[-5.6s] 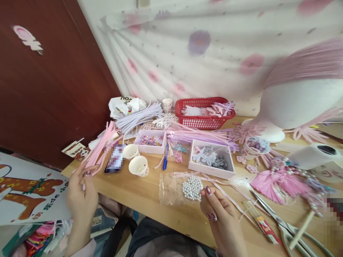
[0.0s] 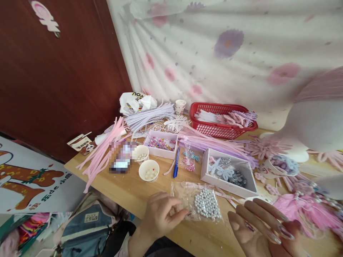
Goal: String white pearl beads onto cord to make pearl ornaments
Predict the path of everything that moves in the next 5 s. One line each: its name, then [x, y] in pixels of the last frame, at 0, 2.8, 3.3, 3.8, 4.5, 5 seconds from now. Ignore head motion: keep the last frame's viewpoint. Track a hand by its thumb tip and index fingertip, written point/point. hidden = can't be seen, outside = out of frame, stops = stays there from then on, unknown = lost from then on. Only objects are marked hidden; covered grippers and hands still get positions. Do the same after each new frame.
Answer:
length of white cord: hidden hidden hidden hidden [276, 183] [172, 180]
right hand: [283, 216]/[277, 217] outside unknown

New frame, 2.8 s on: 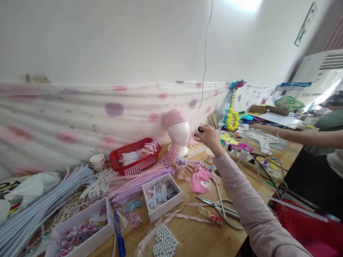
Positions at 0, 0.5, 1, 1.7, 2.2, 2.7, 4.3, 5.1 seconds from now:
spool of white cord: [199, 133] [205, 99] [237, 77] [208, 175] [215, 200] [211, 201] [189, 221] [189, 221]
pale green-handled scissors: [220, 208] [220, 208] [220, 208] [220, 208] [220, 208] [220, 208] [220, 208] [227, 214]
length of white cord: hidden hidden [213, 124] [150, 195] outside [191, 228] [149, 252] [179, 239]
right hand: [195, 132]/[196, 130] [207, 108]/[215, 107] [243, 90]/[248, 94] [219, 162]/[213, 161] [209, 185]/[199, 184] [203, 183]/[194, 181] [207, 236]/[196, 209] [236, 221]/[239, 223]

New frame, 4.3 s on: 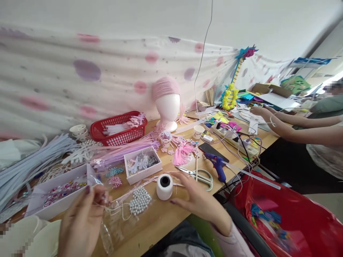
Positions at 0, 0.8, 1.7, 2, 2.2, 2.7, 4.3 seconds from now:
pale green-handled scissors: [196, 176] [198, 180] [177, 210] [167, 214] [163, 217] [146, 214] [155, 211]
length of white cord: [115, 208] [151, 198] [136, 179] [131, 180] [132, 178] [109, 185] [46, 216]
left hand: [93, 189]/[98, 194] [153, 197]/[146, 205] [133, 177]/[132, 187] [132, 180]/[129, 190] [130, 178]/[128, 189] [105, 174]/[107, 183] [27, 201]/[22, 219]
right hand: [175, 196]/[170, 177] [204, 186]/[206, 187] [217, 201]/[174, 230] [204, 213]/[169, 237] [187, 228]/[163, 229] [156, 237]/[149, 225] [170, 211]/[154, 227]

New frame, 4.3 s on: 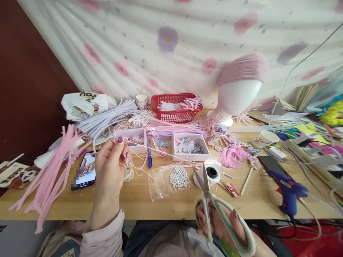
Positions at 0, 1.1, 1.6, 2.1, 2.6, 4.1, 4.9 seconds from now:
spool of white cord: [208, 176] [208, 176] [208, 176] [207, 175] [272, 118] [253, 128] [253, 128]
pale green-handled scissors: [210, 199] [260, 192] [254, 183] stops
length of white cord: [134, 156] [194, 179] [195, 172] [189, 168] [183, 165] [194, 169] [200, 153]
left hand: [127, 140]/[122, 150] [205, 178]/[201, 170] [205, 173]/[199, 173] unknown
right hand: [230, 210]/[199, 210] [257, 196]/[262, 203] [249, 183]/[246, 186] [203, 182]/[201, 161] [262, 115]/[273, 111] [208, 177]/[207, 184] [288, 154]/[277, 158]

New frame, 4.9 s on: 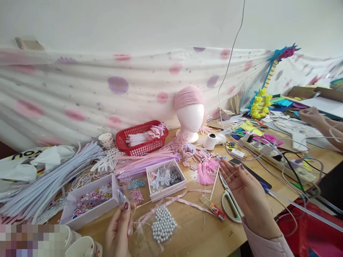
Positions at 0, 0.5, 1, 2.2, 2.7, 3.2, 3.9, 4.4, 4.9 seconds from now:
length of white cord: [171, 188] [173, 200] [150, 216] [177, 213] [180, 218] [178, 211] [172, 211] [176, 220] [179, 220]
left hand: [128, 205]/[133, 206] [114, 212]/[109, 216] [91, 220]/[106, 208] [181, 210]/[186, 208] [155, 232]/[157, 218] [183, 206]/[187, 217] [178, 212]/[184, 216] [175, 205]/[174, 216] [178, 209]/[179, 219]
right hand: [237, 164]/[234, 168] [248, 157]/[248, 161] [232, 179]/[229, 182] [186, 197]/[185, 202] [207, 178]/[207, 178] [183, 194]/[183, 191] [177, 204]/[175, 208] [180, 212]/[179, 222] [186, 212]/[186, 222]

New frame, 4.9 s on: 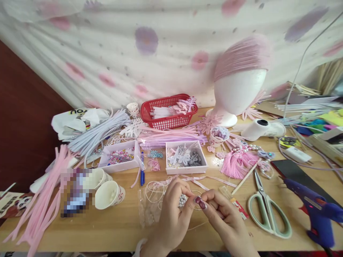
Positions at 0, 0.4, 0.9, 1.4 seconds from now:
length of white cord: [193, 203] [183, 208] [179, 216] [177, 205]
left hand: [193, 193]/[193, 202] [181, 195]/[182, 208] [177, 202]/[175, 220] [163, 194]/[160, 217]
right hand: [203, 199]/[199, 206] [189, 206]/[189, 210] [181, 215]/[183, 219] [187, 197]/[189, 204]

